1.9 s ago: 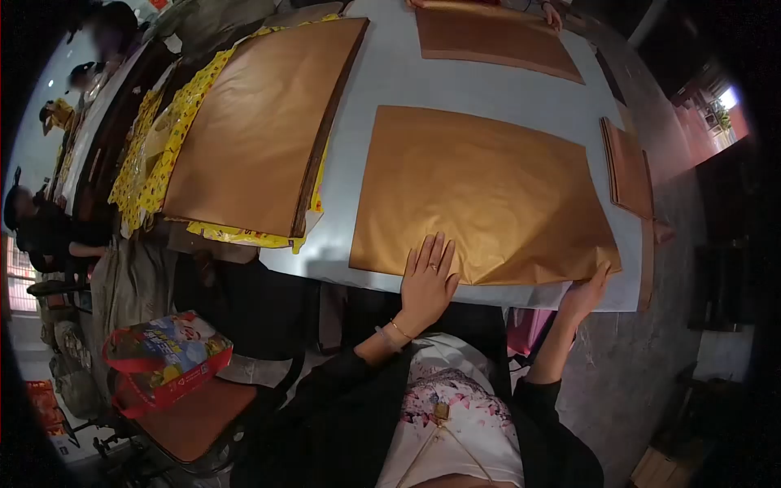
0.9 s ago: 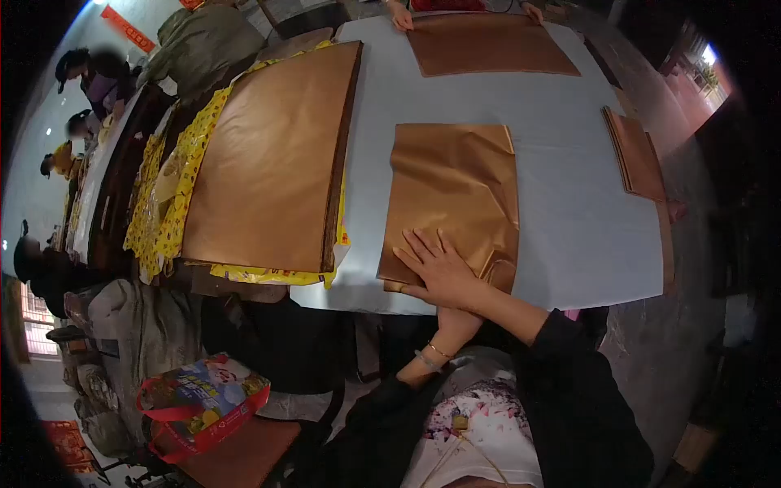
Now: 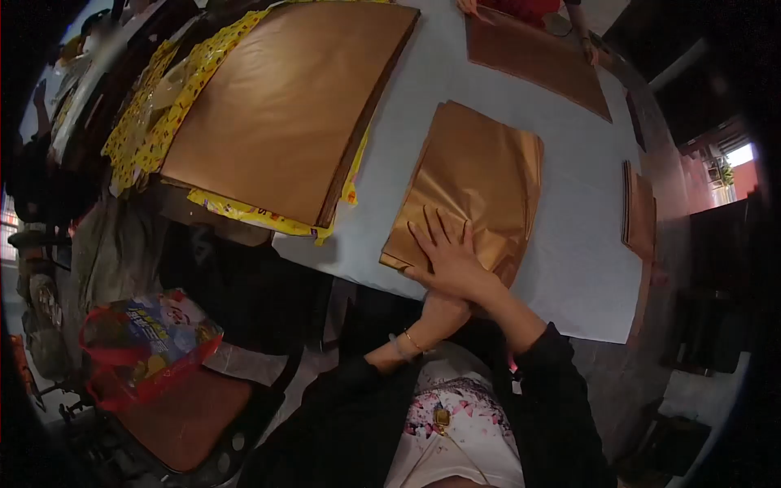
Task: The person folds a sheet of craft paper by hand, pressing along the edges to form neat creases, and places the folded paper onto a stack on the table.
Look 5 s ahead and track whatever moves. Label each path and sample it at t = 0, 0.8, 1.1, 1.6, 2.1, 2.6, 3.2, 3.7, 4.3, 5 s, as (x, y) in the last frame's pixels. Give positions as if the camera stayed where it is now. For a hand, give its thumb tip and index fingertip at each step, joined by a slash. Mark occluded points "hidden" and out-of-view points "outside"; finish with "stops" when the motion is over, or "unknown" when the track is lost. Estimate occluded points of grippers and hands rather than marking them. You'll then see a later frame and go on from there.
left hand: (472, 301)/(475, 275) (403, 284)/(391, 268) (403, 286)/(390, 270) (404, 287)/(387, 271) (404, 285)/(388, 270) (402, 286)/(387, 264) (401, 286)/(385, 263) (403, 286)/(392, 265) (398, 275)/(395, 265) (395, 274)/(394, 266)

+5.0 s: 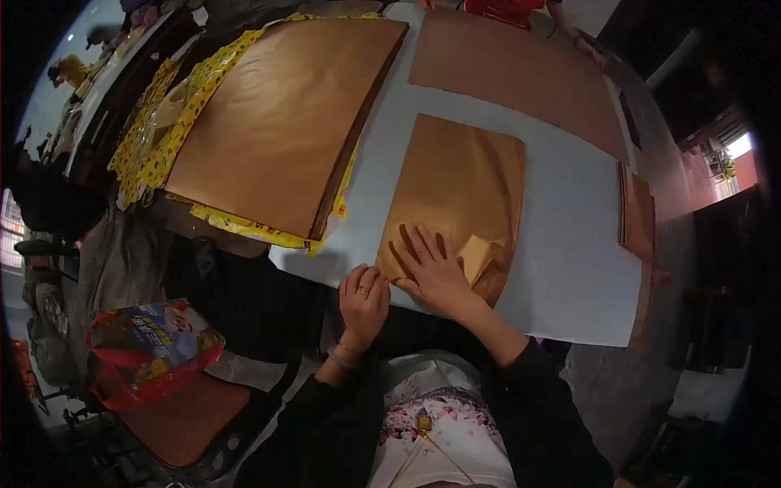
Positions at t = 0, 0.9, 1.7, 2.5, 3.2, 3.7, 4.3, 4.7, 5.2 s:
left hand: (384, 283)/(382, 275) (387, 280)/(389, 272) (393, 282)/(393, 276) (393, 283)/(395, 272) (392, 282)/(399, 265) (392, 282)/(394, 267) (400, 283)/(398, 269) (398, 281)/(397, 267) (481, 303)/(486, 296)
right hand: (400, 284)/(398, 244) (463, 314)/(484, 291) (467, 308)/(501, 278) (488, 316)/(497, 301) (498, 303)/(503, 281) (500, 305)/(506, 281) (501, 307)/(512, 280) (491, 310)/(499, 282) (491, 309)/(500, 281)

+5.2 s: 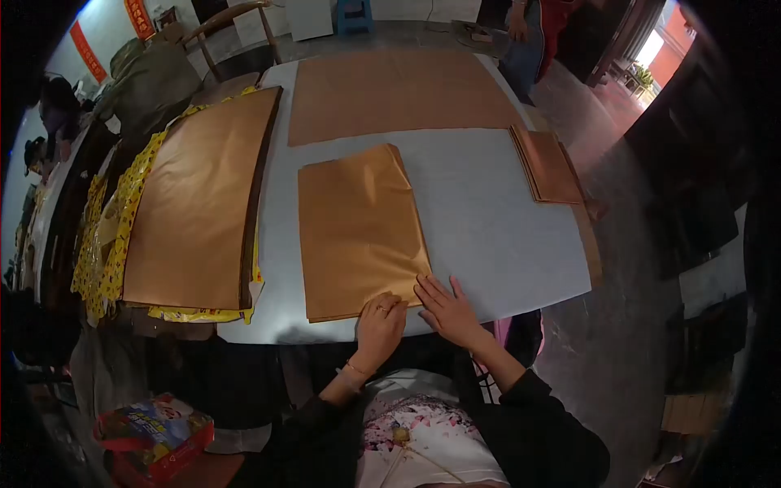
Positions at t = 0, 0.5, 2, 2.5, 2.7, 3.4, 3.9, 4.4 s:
gold craft paper sheet: (360, 232) (360, 232) (358, 231) (358, 231) (362, 231) (383, 240) (389, 229) (389, 231)
left hand: (403, 312)/(404, 304) (405, 313)/(406, 306) (419, 328)/(414, 301) (420, 329)/(414, 301) (412, 336)/(410, 308) (401, 330)/(397, 322) (405, 313)/(384, 283) (403, 313)/(370, 279)
right hand: (421, 314)/(417, 286) (421, 315)/(416, 287) (432, 253)/(427, 229) (393, 143)/(392, 134) (402, 146)/(399, 143) (458, 183)/(456, 175) (466, 180)/(465, 175) (465, 179)/(465, 175)

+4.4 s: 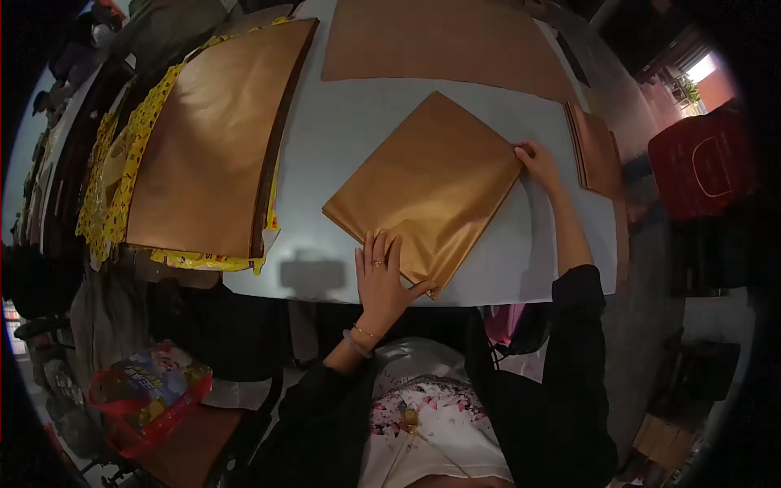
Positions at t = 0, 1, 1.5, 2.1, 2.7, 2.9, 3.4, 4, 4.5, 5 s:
left hand: (430, 283)/(400, 241) (434, 282)/(394, 240) (434, 284)/(390, 239) (438, 278)/(397, 240) (371, 257)/(351, 230) stops
right hand: (515, 148)/(515, 143) (514, 147)/(518, 147) (515, 146)/(518, 148) (494, 200)/(495, 185) (432, 280)/(433, 253) (433, 281)/(431, 254) (438, 283)/(435, 258) (439, 286)/(429, 264) stops

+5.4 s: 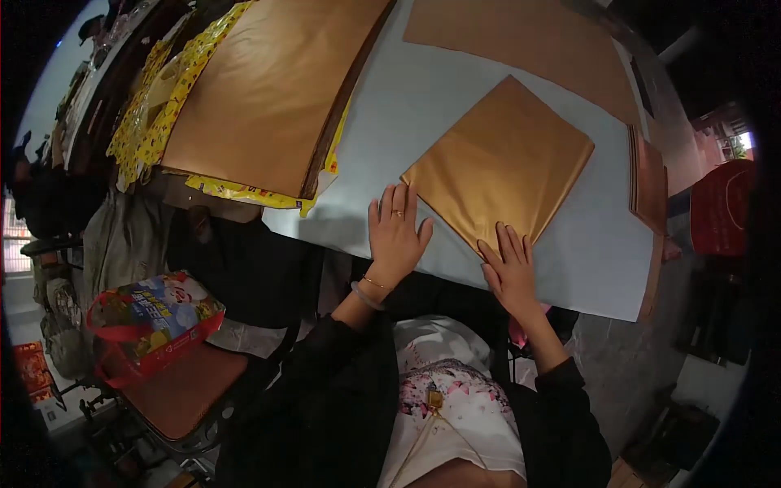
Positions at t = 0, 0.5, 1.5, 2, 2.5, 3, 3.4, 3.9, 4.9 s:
gold craft paper sheet: (500, 166) (507, 162) (508, 175) (507, 171) (500, 165) (502, 163) (501, 161) (496, 162) (513, 185)
left hand: (431, 222)/(411, 185) (432, 221)/(409, 184) (460, 222)/(405, 181) (464, 236)/(412, 180) (462, 235)/(406, 181) (461, 235)/(405, 180) (462, 235)/(404, 180) (461, 235)/(406, 181) (450, 238)/(414, 168)
right hand: (486, 268)/(483, 242) (489, 268)/(484, 245) (481, 268)/(480, 244) (493, 262)/(505, 229) (539, 226)/(550, 201) (533, 221)/(540, 194) unknown

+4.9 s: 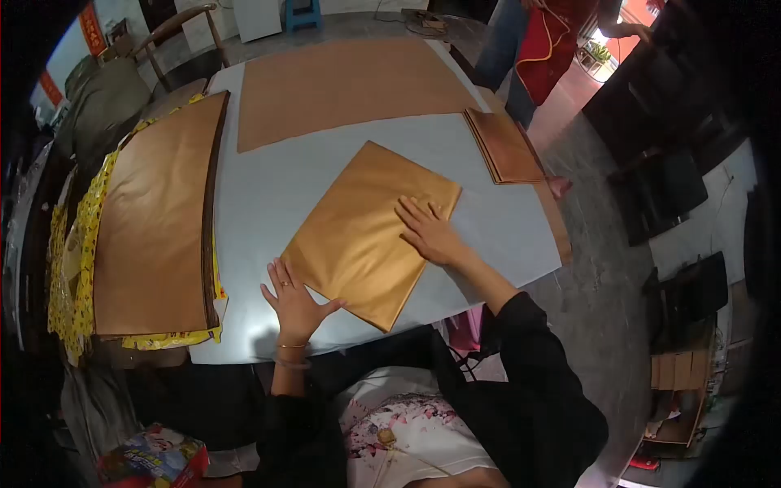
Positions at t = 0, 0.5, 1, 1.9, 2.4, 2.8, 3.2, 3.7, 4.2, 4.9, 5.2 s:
right hand: (402, 234)/(398, 206) (411, 227)/(410, 199) (422, 217)/(421, 191) (436, 199)/(439, 177) (329, 306)/(313, 280) (402, 197)/(403, 176) (321, 267)/(304, 246) (397, 170)/(401, 152) (335, 220)/(326, 199) (319, 243)/(307, 221) (356, 175)/(354, 157)

